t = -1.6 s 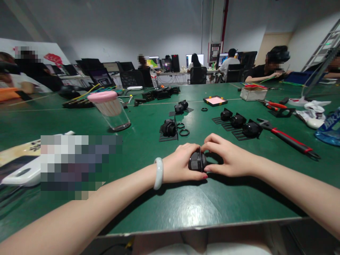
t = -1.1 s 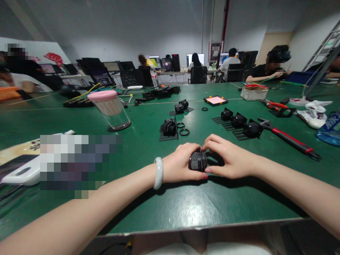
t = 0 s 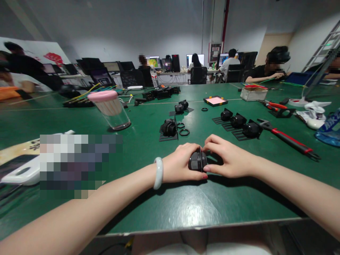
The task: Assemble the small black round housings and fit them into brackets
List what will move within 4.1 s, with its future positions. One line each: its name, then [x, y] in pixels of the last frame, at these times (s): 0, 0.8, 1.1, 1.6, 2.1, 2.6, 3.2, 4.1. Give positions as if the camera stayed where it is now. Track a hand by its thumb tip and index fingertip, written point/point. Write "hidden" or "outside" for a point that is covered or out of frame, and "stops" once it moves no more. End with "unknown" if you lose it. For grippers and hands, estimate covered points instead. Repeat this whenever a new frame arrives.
right hand: [207, 172]/[204, 156] [207, 172]/[203, 155] [208, 173]/[203, 154] [206, 164]/[202, 155] [211, 174]/[202, 156] [209, 171]/[202, 155] [207, 167]/[202, 156] [210, 171]/[202, 155]

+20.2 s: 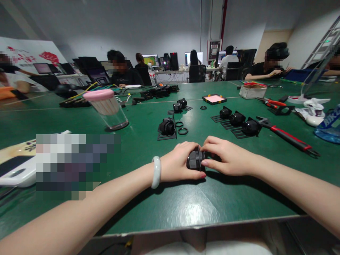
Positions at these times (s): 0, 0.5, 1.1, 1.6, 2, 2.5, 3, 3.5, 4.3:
right hand: [205, 166]/[201, 157] [209, 172]/[202, 154] [206, 171]/[200, 156] [205, 169]/[201, 156] [205, 169]/[201, 157] [206, 169]/[201, 157] [205, 170]/[202, 158] [205, 169]/[201, 158] [207, 172]/[203, 156]

